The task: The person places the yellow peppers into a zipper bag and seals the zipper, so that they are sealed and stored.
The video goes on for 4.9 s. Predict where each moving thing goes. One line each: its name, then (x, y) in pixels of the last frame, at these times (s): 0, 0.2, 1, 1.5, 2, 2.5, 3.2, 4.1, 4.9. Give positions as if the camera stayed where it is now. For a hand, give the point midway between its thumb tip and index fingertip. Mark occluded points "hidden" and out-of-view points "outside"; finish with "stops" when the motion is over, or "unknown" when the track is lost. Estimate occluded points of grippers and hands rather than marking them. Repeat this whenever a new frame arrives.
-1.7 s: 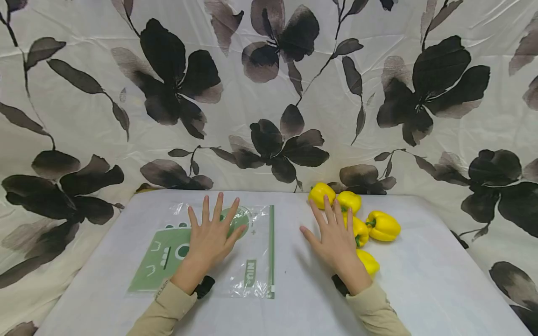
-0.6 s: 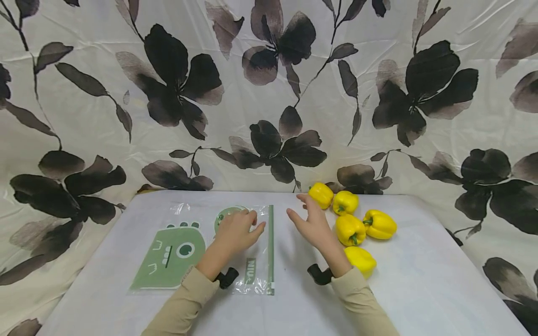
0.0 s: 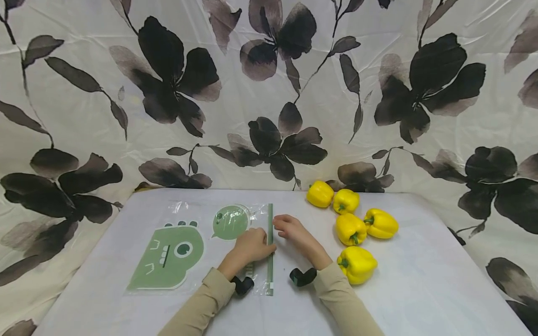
clear zipper bag with green dinosaur print: (205, 248) (204, 248) (205, 249) (204, 248) (207, 237) (212, 235) (211, 238) (208, 240) (208, 240)
yellow bell pepper: (357, 265) (357, 265) (357, 265) (357, 265) (357, 265) (357, 265) (357, 265) (355, 266) (315, 205)
left hand: (260, 246) (255, 243) (262, 251) (261, 247) (259, 238) (258, 247) (262, 253) (262, 257) (261, 258)
right hand: (267, 220) (266, 221) (266, 229) (264, 231) (260, 233) (265, 233) (265, 234) (341, 264) (308, 206)

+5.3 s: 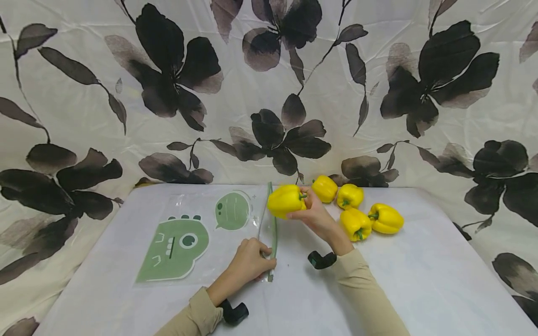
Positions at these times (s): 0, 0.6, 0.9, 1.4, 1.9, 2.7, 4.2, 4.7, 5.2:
yellow bell pepper: (287, 202) (280, 222) (275, 220) (264, 220) stops
yellow bell pepper: (355, 225) (355, 225) (355, 225) (355, 225) (355, 225) (355, 225) (327, 209) (288, 222) (274, 231)
right hand: (284, 201) (277, 219) (271, 220) (260, 222) (259, 217) (302, 202) (320, 207) (281, 219) (271, 228)

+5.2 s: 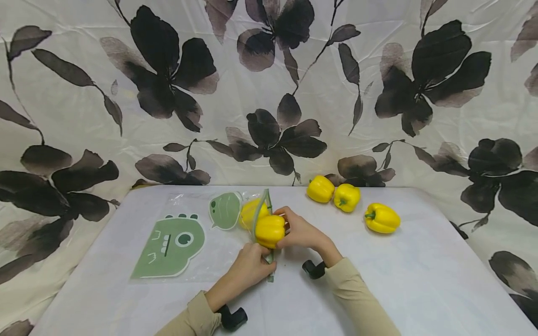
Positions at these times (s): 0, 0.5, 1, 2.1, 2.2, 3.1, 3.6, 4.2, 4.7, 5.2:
yellow bell pepper: (270, 231) (264, 227) (259, 226) (245, 228) stops
yellow bell pepper: (382, 218) (382, 218) (382, 218) (382, 218) (382, 218) (382, 218) (379, 216) (386, 192) (350, 182) (292, 202)
right hand: (267, 228) (261, 227) (259, 227) (254, 225) (256, 223) (370, 208) (370, 218) (375, 190) (341, 179) (289, 201)

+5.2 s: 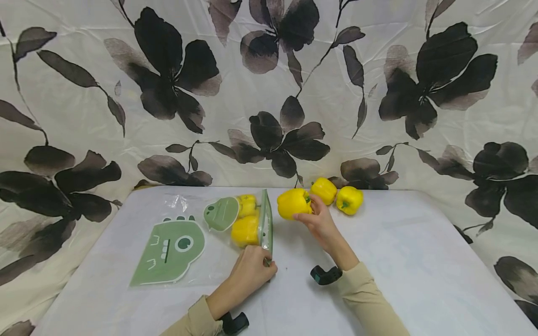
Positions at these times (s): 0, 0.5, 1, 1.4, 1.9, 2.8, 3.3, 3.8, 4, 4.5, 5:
yellow bell pepper: (294, 204) (274, 228) (262, 230) (261, 230) (248, 231) (238, 236) stops
yellow bell pepper: (350, 200) (350, 200) (350, 200) (350, 200) (350, 200) (346, 198) (347, 199) (348, 200) (348, 204) (339, 188) (285, 217)
left hand: (265, 263) (263, 261) (263, 261) (264, 259) (265, 257) (265, 258) (265, 259) (262, 262) (259, 266) (257, 272) (260, 267)
right hand: (292, 203) (269, 226) (261, 226) (265, 223) (258, 226) (334, 188) (337, 198) (338, 200) (342, 202) (330, 188) (279, 212)

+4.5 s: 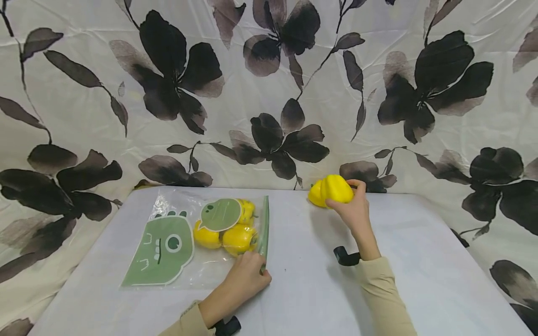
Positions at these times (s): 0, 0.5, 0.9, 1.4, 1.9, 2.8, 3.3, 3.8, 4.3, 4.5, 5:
yellow bell pepper: (338, 189) (285, 218) (268, 221) (261, 216) (255, 215) (252, 212) (257, 210) (255, 210) stops
left hand: (256, 272) (259, 267) (260, 265) (259, 264) (259, 261) (259, 260) (264, 260) stops
right hand: (329, 190) (279, 213) (265, 220) (257, 211) (255, 212) (256, 212) (260, 210) (256, 210) (253, 208) (255, 209) (297, 186)

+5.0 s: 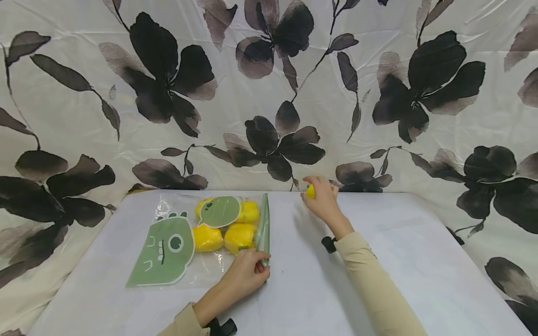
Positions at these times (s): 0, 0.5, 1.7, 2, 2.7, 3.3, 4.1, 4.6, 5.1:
yellow bell pepper: (314, 192) (316, 192) (321, 209) (323, 211) (309, 207) (274, 226) (261, 227) (251, 229) (245, 229)
right hand: (293, 187) (304, 189) (311, 208) (312, 210) (299, 206) (264, 225) (258, 228) (256, 227) (252, 231)

